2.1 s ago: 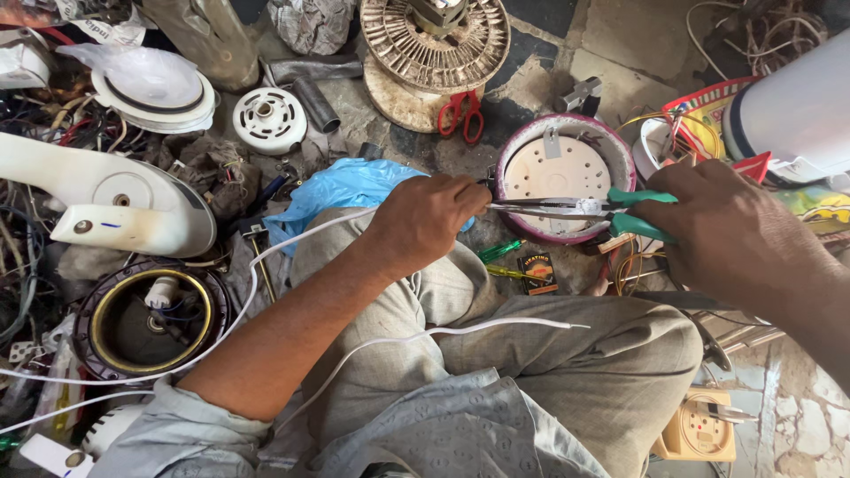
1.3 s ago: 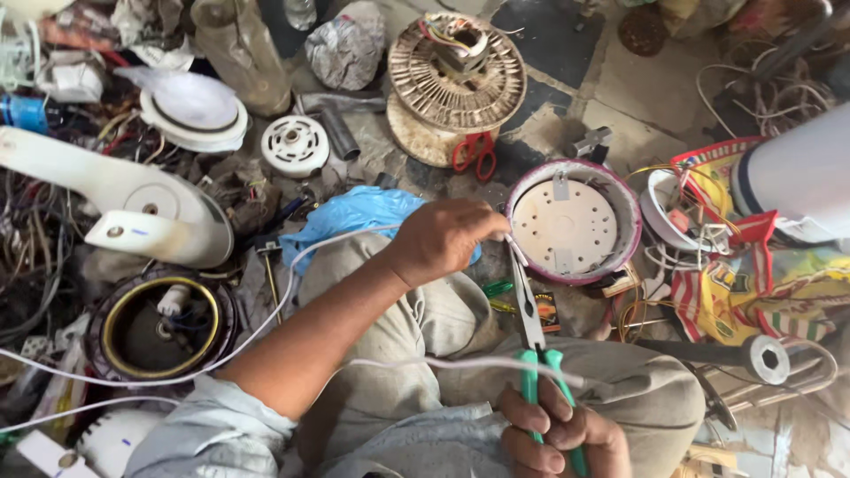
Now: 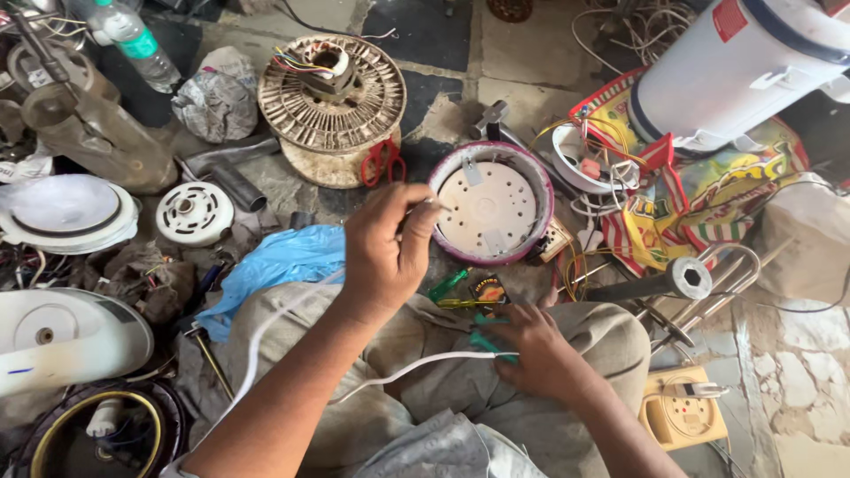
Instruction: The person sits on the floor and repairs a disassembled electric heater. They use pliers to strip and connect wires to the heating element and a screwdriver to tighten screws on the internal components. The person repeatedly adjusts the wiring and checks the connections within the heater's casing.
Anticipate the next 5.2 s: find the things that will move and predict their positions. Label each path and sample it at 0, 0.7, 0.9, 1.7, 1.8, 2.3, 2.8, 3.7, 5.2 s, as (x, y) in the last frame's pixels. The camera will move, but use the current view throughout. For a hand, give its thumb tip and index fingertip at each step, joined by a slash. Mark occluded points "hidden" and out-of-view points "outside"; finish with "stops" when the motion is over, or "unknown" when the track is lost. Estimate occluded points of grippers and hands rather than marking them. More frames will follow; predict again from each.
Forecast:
green-handled long-nose pliers: (486, 335) (464, 293) stops
long white wire: (256, 343) (499, 278) (452, 346) (633, 452) (632, 443) (603, 167) (562, 199) (556, 195) (640, 233)
round purple heater casing with white plate: (490, 203) (490, 203) (490, 203) (490, 203) (490, 203) (474, 194) (459, 202) (473, 197) (476, 203)
left hand: (441, 205)/(435, 203) (419, 385)/(397, 285) (238, 473)/(249, 440) (601, 223)/(615, 171) (553, 226)/(560, 194) (446, 235)/(448, 219) (495, 214)/(496, 208) (493, 208)/(493, 200) (494, 202)/(490, 195)
right hand: (503, 358)/(487, 314) (463, 259)/(436, 290) (836, 154)/(754, 205) (785, 138)/(796, 139) (753, 126)/(761, 123) (620, 173)/(623, 158) (579, 212)/(571, 196) (566, 205)/(552, 193) (537, 204)/(518, 194)

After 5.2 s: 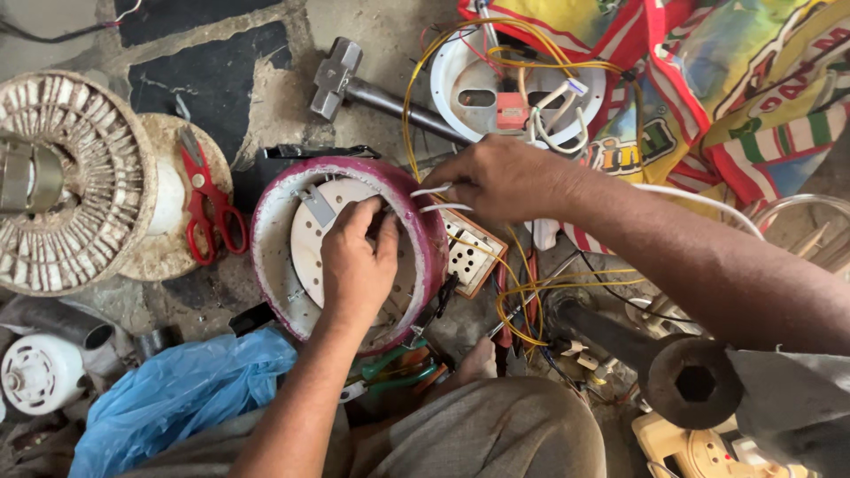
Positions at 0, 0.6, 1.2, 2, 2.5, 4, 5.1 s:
long white wire: (664, 191) (562, 184) (462, 276) (403, 286) (414, 282) (474, 273) (443, 296)
round purple heater casing with white plate: (348, 252) (341, 256) (338, 255) (345, 257) (345, 256) (350, 241) (361, 223)
left hand: (390, 216)/(383, 204) (382, 219)/(383, 221) (383, 208)/(384, 203) (375, 224)/(375, 218) (375, 222)/(375, 212) (399, 222)/(403, 212) (405, 208)/(401, 205)
right hand: (457, 196)/(423, 187) (434, 197)/(413, 191) (470, 185)/(453, 165) (456, 184)/(452, 165) (467, 178)/(467, 164) (508, 202)/(497, 184) (432, 186)/(471, 155)

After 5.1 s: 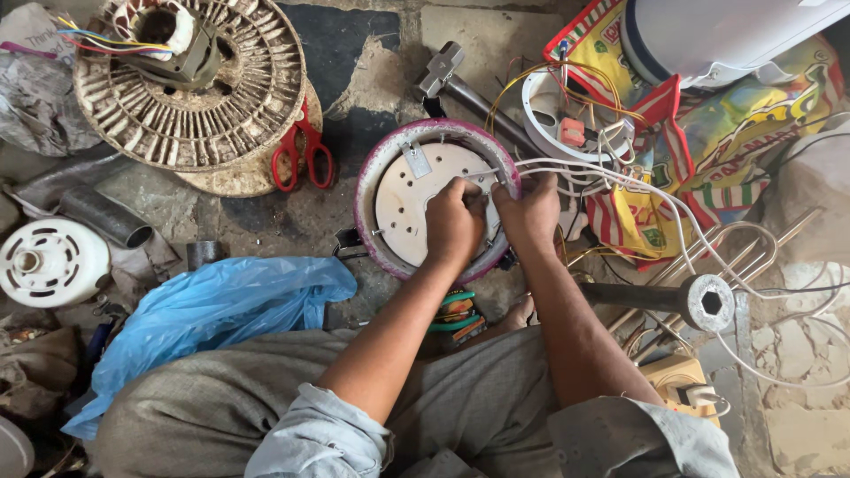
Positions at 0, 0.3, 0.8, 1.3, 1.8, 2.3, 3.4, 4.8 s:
long white wire: (659, 194) (642, 212) (616, 241) (616, 241) (616, 241) (616, 232) (651, 199) (673, 192)
left hand: (481, 195)/(477, 192) (468, 205)/(473, 192) (253, 237)/(255, 235) (276, 217)/(276, 210) (468, 209)/(454, 190) (461, 206)/(467, 202) (483, 207)/(478, 205) (476, 225)/(480, 220)
right hand: (498, 186)/(531, 170) (492, 210)/(517, 194) (528, 178)/(543, 194) (542, 179)/(547, 174) (489, 210)/(484, 196) (501, 193)/(501, 180) (500, 188)/(523, 185) (504, 189)/(536, 163)

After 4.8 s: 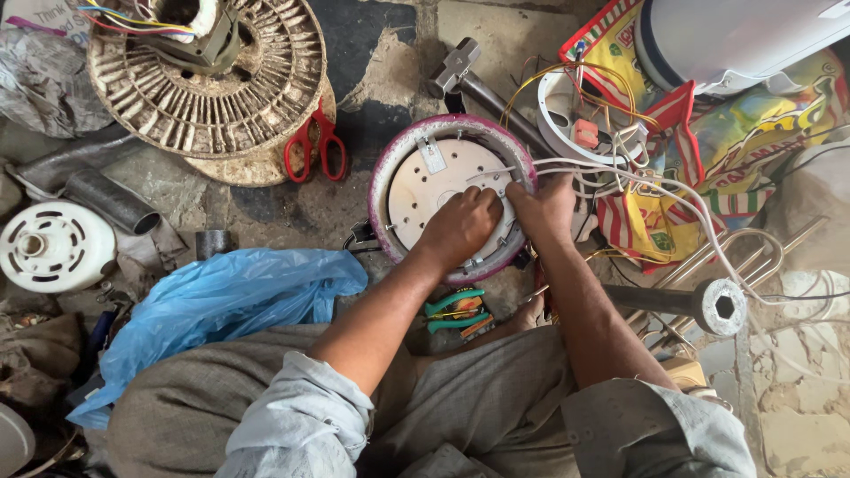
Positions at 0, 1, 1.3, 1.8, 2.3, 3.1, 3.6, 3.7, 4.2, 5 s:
long white wire: (681, 195) (694, 193) (694, 192) (696, 187) (690, 191) (670, 238) (670, 238) (670, 238) (670, 238) (654, 267)
round purple heater casing with white plate: (452, 198) (454, 196) (455, 197) (453, 197) (448, 197) (446, 192) (440, 215) (445, 222) (440, 230) (433, 227)
left hand: (483, 219)/(487, 214) (489, 223)/(496, 214) (486, 202)/(485, 202) (480, 171)/(483, 164) (486, 193)/(498, 181) (520, 250)/(492, 234) (503, 300)/(483, 274) (500, 308)/(483, 284) (481, 309)/(474, 293) (490, 243)/(477, 233)
right hand: (513, 185)/(545, 160) (512, 179)/(551, 156) (508, 181)/(549, 160) (511, 185)/(552, 163) (511, 184)/(543, 166) (512, 174)/(517, 178) (534, 178)/(506, 196) (532, 184)/(500, 203) (532, 204)/(496, 213) (522, 203)/(489, 205)

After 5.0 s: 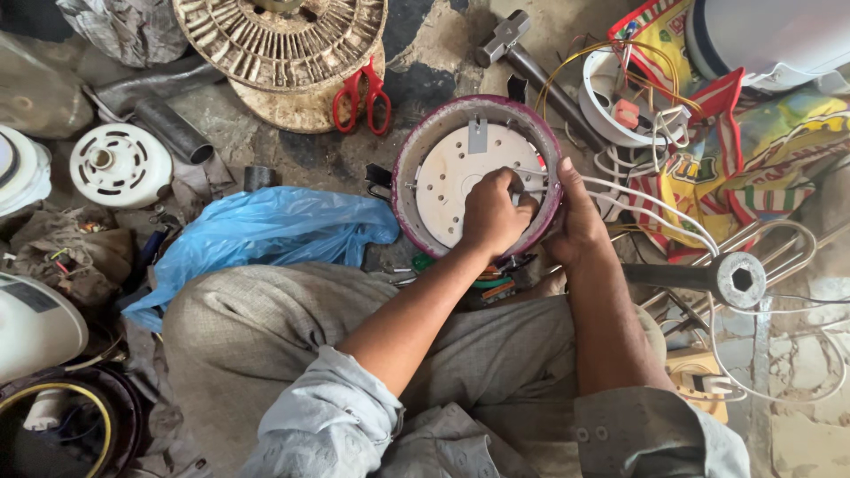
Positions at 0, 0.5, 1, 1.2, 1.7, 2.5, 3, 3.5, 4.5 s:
long white wire: (693, 231) (697, 230) (692, 225) (693, 224) (700, 219) (707, 224) stops
left hand: (530, 200)/(519, 190) (528, 199)/(519, 188) (520, 192)/(512, 176) (514, 186)/(508, 174) (512, 176)/(505, 167) (514, 194)/(515, 188) (521, 183)/(518, 173) (530, 188)/(518, 183) (518, 181)/(512, 183)

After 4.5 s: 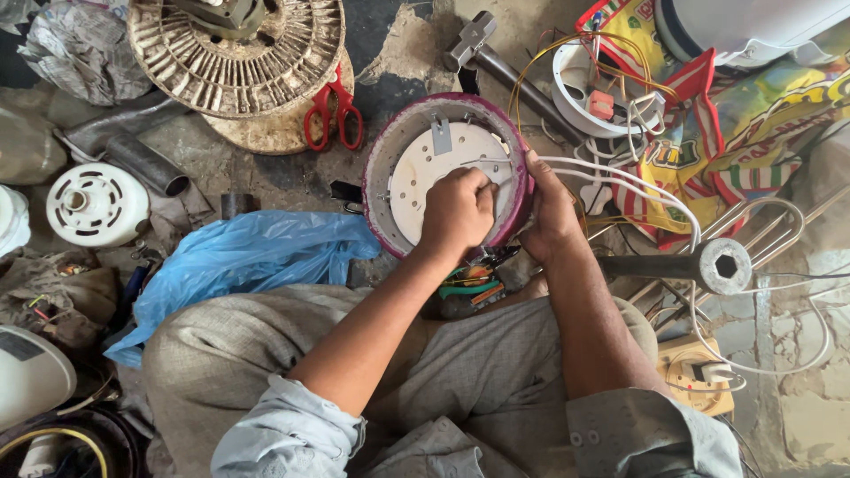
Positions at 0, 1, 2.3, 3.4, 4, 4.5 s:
left hand: (493, 185)/(488, 188) (492, 189)/(488, 183) (506, 189)/(508, 175) (451, 181)/(460, 174) (497, 191)/(493, 185) (496, 185)/(495, 175)

